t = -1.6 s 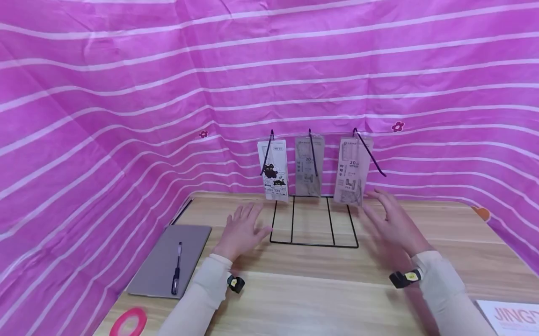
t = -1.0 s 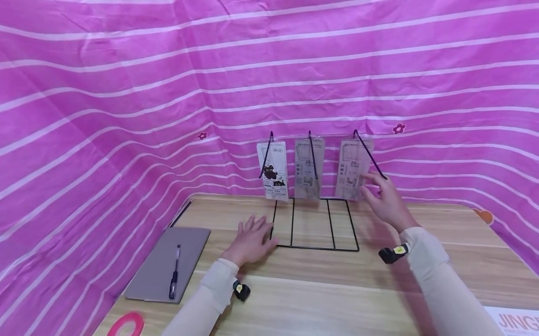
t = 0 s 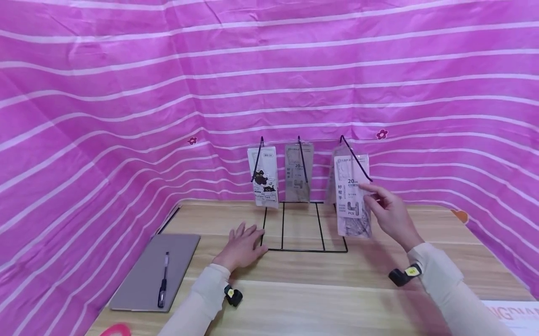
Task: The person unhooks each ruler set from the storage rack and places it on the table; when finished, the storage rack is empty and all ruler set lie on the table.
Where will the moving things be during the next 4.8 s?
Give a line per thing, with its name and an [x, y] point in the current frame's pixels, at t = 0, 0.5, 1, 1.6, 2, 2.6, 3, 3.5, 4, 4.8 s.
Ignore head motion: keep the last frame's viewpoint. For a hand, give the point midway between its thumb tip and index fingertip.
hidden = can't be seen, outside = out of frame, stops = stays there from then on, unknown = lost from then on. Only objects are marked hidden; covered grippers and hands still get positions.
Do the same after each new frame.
pink ruler set packet: [353, 196] [365, 220] [376, 236] [425, 239] [444, 239] stops
pale blue ruler set packet: [333, 172] [333, 172] [333, 172] [333, 172] [333, 172] [333, 172] [333, 172] [333, 172] [344, 184] [371, 226]
right hand: [361, 191] [378, 209] [390, 227] [431, 220] [448, 224] [447, 221] [380, 205] [346, 188] [351, 181] [383, 217]

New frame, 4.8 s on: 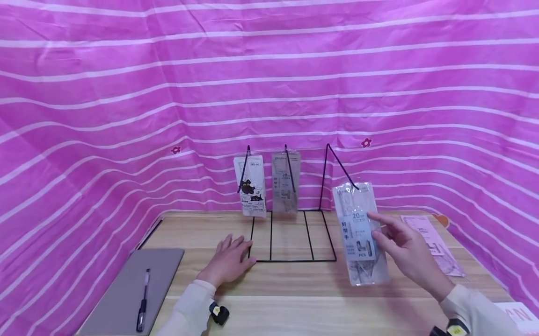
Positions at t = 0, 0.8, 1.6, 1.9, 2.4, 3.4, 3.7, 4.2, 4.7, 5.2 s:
pale blue ruler set packet: [360, 233] [399, 243] [394, 241] [392, 239] stops
pale blue-grey ruler set packet: [286, 183] [286, 183] [286, 183] [286, 183] [286, 183] [282, 186] [290, 190] [301, 207] [313, 234] [332, 252]
right hand: [370, 224] [401, 228] [397, 231] [379, 223] [308, 211] [291, 192] [300, 190] [315, 206] [329, 227] [346, 239]

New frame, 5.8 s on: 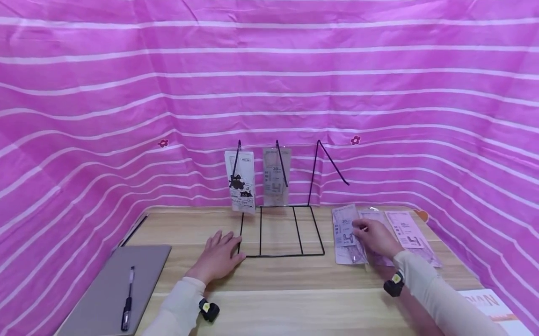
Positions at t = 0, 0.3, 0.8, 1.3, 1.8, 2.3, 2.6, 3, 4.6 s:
pale blue-grey ruler set packet: [276, 176] [276, 176] [276, 176] [276, 176] [275, 176] [282, 192] [291, 203] [297, 223] [386, 310]
right hand: [351, 229] [348, 231] [327, 218] [292, 204] [280, 182] [291, 184] [298, 191] [304, 208] [386, 299]

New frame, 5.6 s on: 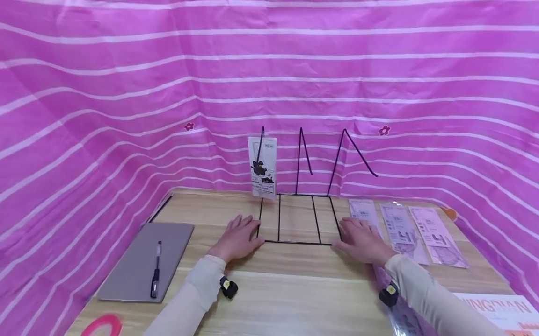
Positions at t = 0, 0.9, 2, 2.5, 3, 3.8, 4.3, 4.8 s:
white ruler set with black cats: [263, 168] [267, 168] [268, 184] [266, 213] [284, 261] [293, 291] stops
left hand: [259, 228] [255, 176] [262, 182] [258, 209] [276, 250] [292, 290] [270, 230] [257, 184]

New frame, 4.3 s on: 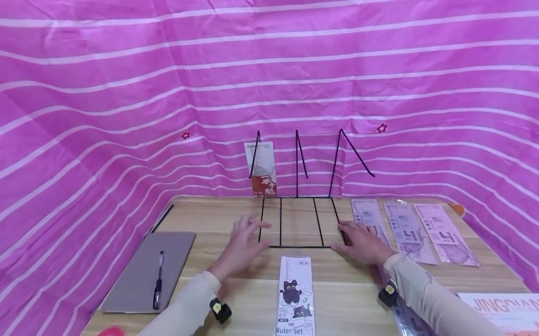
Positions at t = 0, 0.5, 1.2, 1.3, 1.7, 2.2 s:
red and white ruler set: [261, 169] [261, 169] [263, 178] [266, 182] [262, 207] [252, 258]
left hand: [269, 235] [255, 189] [256, 181] [256, 184] [250, 208] [240, 255]

